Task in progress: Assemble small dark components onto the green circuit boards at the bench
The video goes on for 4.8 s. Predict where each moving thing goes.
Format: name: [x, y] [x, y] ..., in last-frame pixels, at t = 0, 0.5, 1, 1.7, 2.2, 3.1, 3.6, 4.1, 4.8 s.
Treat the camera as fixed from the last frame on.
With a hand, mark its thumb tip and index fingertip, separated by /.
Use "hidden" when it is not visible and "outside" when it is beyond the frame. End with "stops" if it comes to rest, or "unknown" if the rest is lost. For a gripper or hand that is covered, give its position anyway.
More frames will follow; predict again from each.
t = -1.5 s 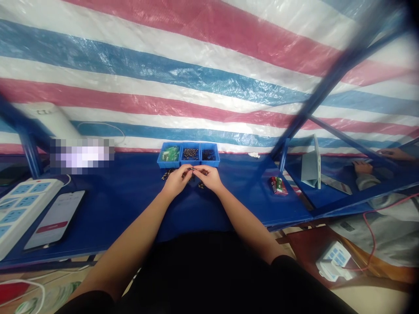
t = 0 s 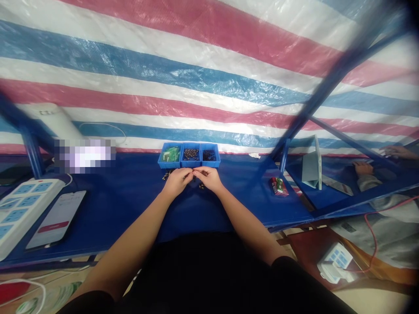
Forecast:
right hand: [194, 174]/[193, 171] [195, 173]/[193, 169] [195, 173]/[193, 168] [195, 172]/[194, 168] [203, 162]/[202, 158] [201, 173]/[201, 173] [202, 171]/[201, 172] [197, 169]/[196, 167] [195, 172]/[195, 170]

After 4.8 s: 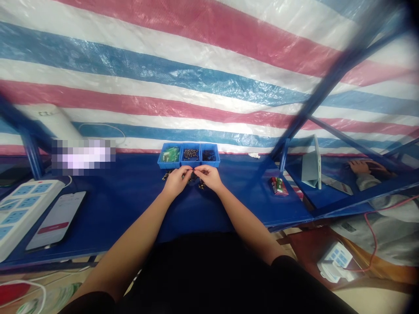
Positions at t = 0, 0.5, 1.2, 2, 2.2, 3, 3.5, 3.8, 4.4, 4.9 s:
right hand: [195, 172]/[194, 170] [196, 172]/[195, 169] [195, 172]/[195, 169] [195, 173]/[195, 170] [195, 172]/[195, 169] [196, 172]/[195, 170] [196, 173]/[194, 168] [196, 172]/[195, 171] [197, 171]/[196, 169] [204, 164]/[205, 164]

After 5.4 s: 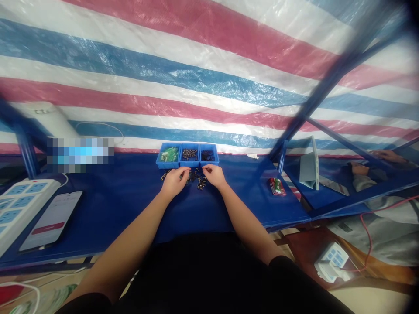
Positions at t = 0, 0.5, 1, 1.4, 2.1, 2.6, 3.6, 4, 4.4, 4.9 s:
small dark component: hidden hidden [200, 174] [194, 169] [197, 167] [194, 170] stops
right hand: [204, 170]/[202, 169] [201, 175]/[199, 174] [201, 177]/[199, 177] [200, 171]/[195, 169] [204, 165]/[198, 167] [196, 170]/[196, 167] [195, 172]/[195, 169] stops

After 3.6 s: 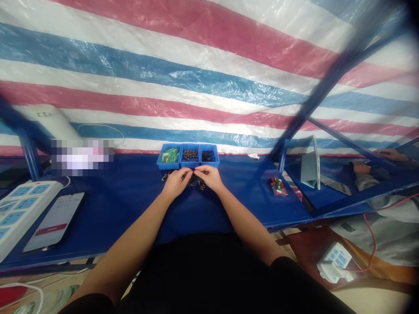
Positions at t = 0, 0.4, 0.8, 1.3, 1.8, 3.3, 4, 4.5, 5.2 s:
right hand: [195, 172]/[195, 169] [195, 173]/[194, 170] [195, 173]/[194, 171] [195, 173]/[194, 170] [195, 172]/[194, 170] [196, 173]/[194, 170] [194, 174]/[194, 174] [196, 172]/[195, 170] [206, 164]/[206, 158]

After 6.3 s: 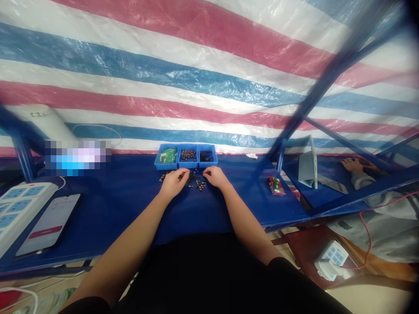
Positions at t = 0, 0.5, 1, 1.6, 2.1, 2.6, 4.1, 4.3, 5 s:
small dark component: [203, 174] [193, 172] stops
right hand: [205, 174]/[203, 175] [194, 174]/[194, 173] [194, 174]/[193, 173] stops

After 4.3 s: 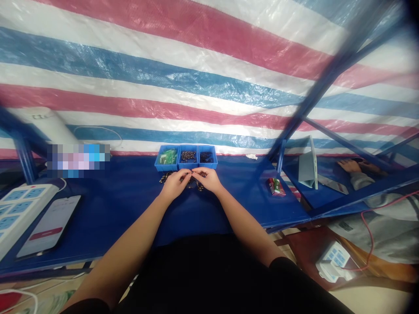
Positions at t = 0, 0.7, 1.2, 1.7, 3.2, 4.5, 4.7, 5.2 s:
right hand: [193, 175]/[192, 171] [193, 176]/[192, 171] [194, 175]/[192, 171] [194, 175]/[191, 171] [195, 174]/[193, 172] [197, 169]/[197, 172] [195, 173]/[196, 175] [194, 179]/[196, 181]

